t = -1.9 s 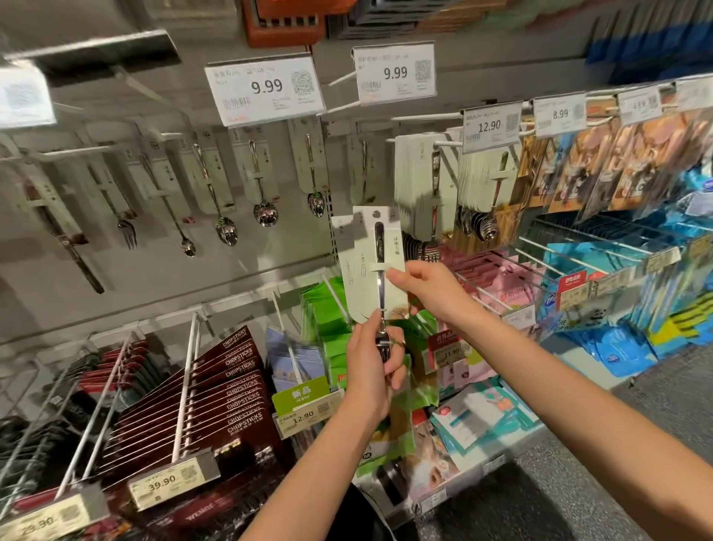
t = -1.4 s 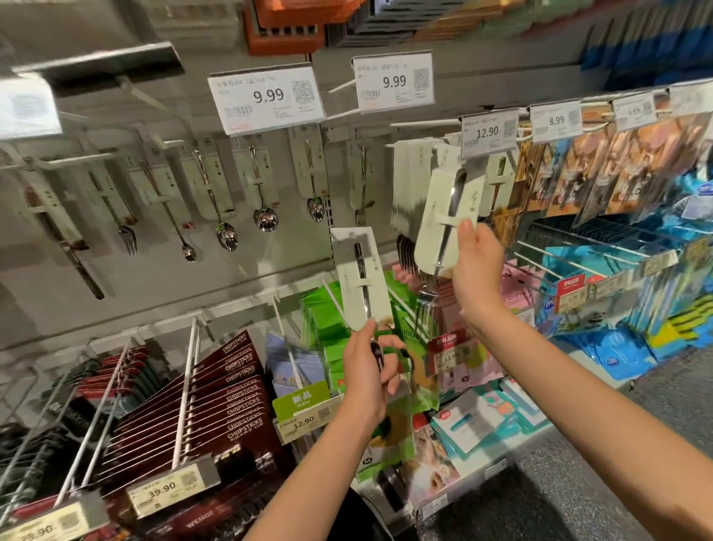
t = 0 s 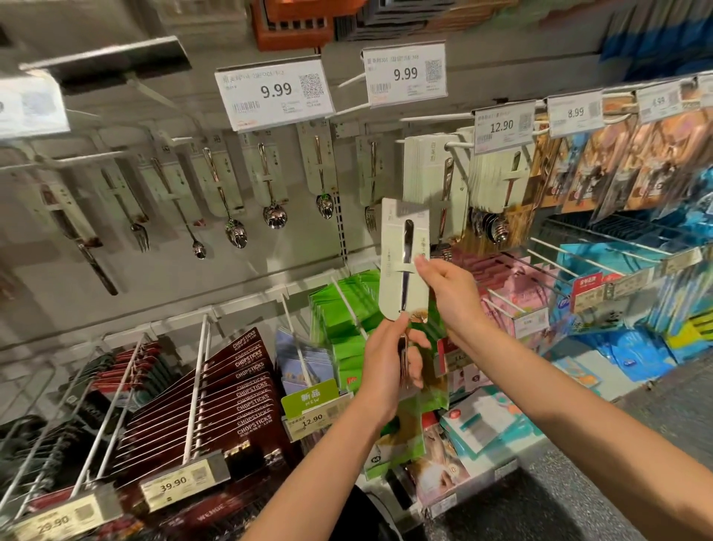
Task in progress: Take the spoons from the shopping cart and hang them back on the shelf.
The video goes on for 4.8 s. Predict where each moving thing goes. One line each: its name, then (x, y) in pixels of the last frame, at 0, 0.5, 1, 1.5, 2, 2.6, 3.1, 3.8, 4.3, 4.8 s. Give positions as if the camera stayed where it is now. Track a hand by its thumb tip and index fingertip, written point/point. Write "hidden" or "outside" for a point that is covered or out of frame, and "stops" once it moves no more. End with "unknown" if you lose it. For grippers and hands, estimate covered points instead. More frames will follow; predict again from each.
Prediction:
fork on pale green card: (405, 268) (501, 219) (451, 200) (416, 202) stops
left hand: (407, 313)/(418, 328) (411, 317)/(430, 317) (405, 315)/(424, 317) (365, 331)/(380, 330) (174, 432)/(193, 422) unknown
right hand: (416, 256)/(408, 280) (496, 204)/(502, 235) (452, 181)/(452, 196) (442, 240)/(441, 249) (228, 352)/(227, 365) unknown

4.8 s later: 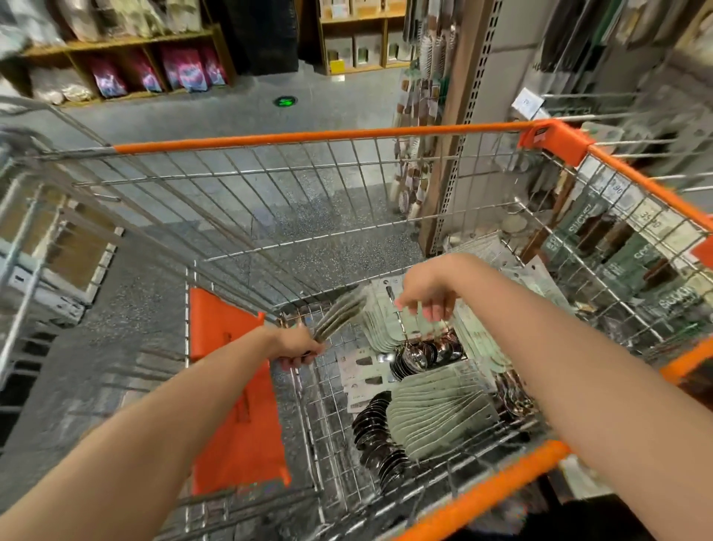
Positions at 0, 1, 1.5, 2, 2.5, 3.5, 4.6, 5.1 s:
fork on pale green card: (339, 317) outside hidden hidden hidden hidden hidden hidden
fork on pale green card: (334, 309) outside hidden hidden hidden hidden hidden hidden
left hand: (323, 348)/(311, 355) outside unknown
right hand: (397, 303)/(415, 314) outside unknown

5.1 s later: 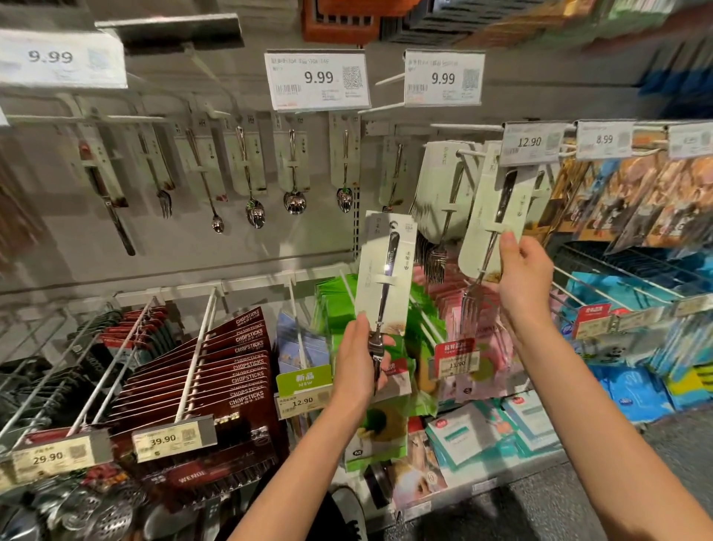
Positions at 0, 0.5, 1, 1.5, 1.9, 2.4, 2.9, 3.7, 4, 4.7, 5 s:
fork on pale green card: (495, 226) (489, 223) (462, 213) (461, 206) (461, 206) (461, 206) (461, 206) (461, 206) hidden hidden hidden
fork on pale green card: (385, 277) (373, 259) (385, 268) (402, 278) (404, 284) (442, 265) (489, 242) (493, 227) (466, 209) (451, 165) (451, 165)
fork on pale green card: hidden hidden hidden hidden hidden (401, 287) (396, 282) (387, 280) (375, 281) (442, 252) (498, 226)
left hand: (360, 311)/(374, 319) (349, 300)/(385, 314) (357, 311)/(396, 330) (373, 319)/(410, 337) (400, 329)/(413, 332) (403, 330)/(407, 338) (389, 320)/(402, 327) (385, 319)/(397, 334) (372, 318)/(385, 334) (370, 314)/(377, 316) (376, 321)/(374, 311)
right hand: (507, 229)/(507, 257) (503, 221)/(491, 255) (466, 221)/(466, 232) (436, 269)/(389, 279) (433, 279)/(373, 290) (421, 286)/(398, 288) (476, 244)/(464, 240) (483, 222)/(480, 229) (456, 219)/(486, 236) (450, 248)/(433, 245) (504, 223)/(490, 215)

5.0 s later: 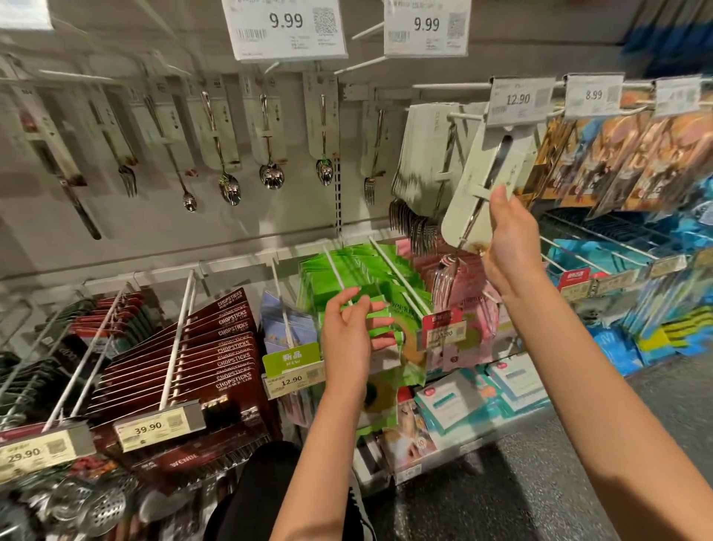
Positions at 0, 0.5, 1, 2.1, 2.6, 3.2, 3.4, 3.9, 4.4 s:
fork on pale green card: (485, 193) (455, 181) (431, 173) stops
left hand: (362, 296)/(360, 286) (355, 299)/(359, 289) (325, 310)/(330, 301) outside outside outside outside outside outside
right hand: (491, 189)/(477, 181) (462, 164)/(457, 182) (433, 206)/(445, 211) outside outside outside outside outside outside

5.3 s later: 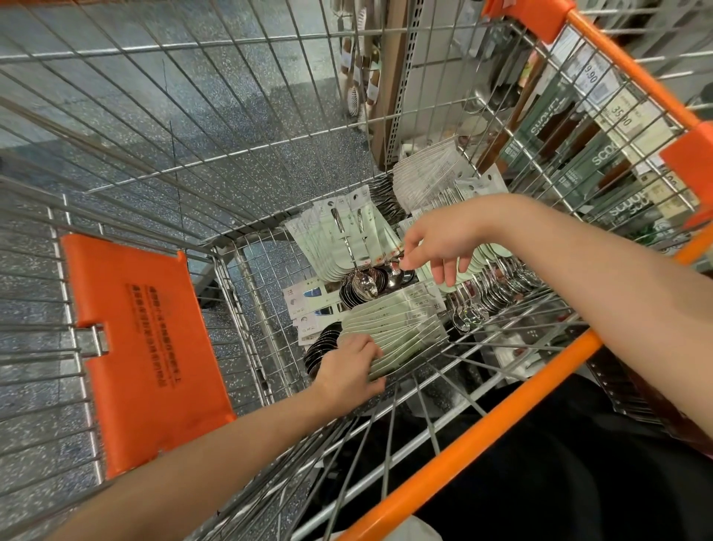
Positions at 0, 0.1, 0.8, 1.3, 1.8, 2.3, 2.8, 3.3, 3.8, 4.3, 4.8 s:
spoon on pale green card: hidden hidden (410, 322) (640, 46) hidden hidden hidden hidden hidden hidden hidden
bunch of carded spoons: hidden hidden (396, 298) (519, 46) hidden hidden hidden hidden hidden hidden hidden
left hand: (389, 371)/(382, 349) (390, 375)/(382, 351) (390, 321)/(373, 320) (519, 102)/(494, 121) unknown
right hand: (398, 262)/(407, 263) (402, 262)/(406, 263) (390, 227)/(416, 253) (560, 4)/outside unknown

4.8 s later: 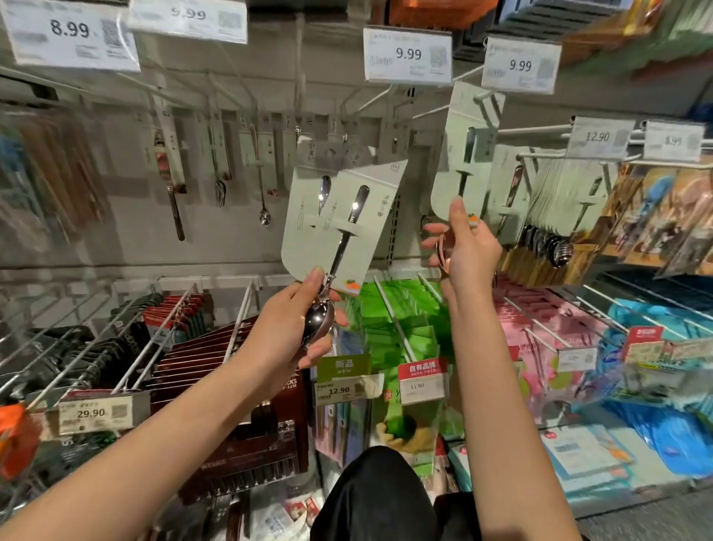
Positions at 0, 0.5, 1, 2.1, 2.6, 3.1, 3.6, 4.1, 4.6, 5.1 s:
spoon on pale green card: (465, 167) (445, 169) (391, 171) stops
spoon on pale green card: (348, 228) (327, 225) (320, 233) (429, 198) (474, 165) (465, 159) (439, 172) (452, 169) (426, 173) (426, 173)
bunch of carded spoons: (312, 221) (293, 217) (292, 223) (285, 212) (310, 205) (297, 202) (294, 205) (295, 207) (287, 211) (251, 201)
left hand: (321, 269)/(338, 298) (305, 268)/(324, 295) (297, 269)/(320, 300) (282, 263)/(308, 283) (300, 263)/(329, 285) (291, 259)/(321, 282) (288, 260)/(320, 283) (291, 263)/(322, 286) (286, 262)/(316, 282) (261, 256)/(291, 269)
right hand: (455, 200)/(452, 222) (436, 229)/(429, 243) (358, 222)/(350, 290) (376, 231)/(369, 231) (445, 216)/(433, 229) (448, 207)/(429, 222) (431, 226)/(418, 233) (438, 218)/(424, 224) (367, 259)/(366, 272) (285, 290)/(271, 302)

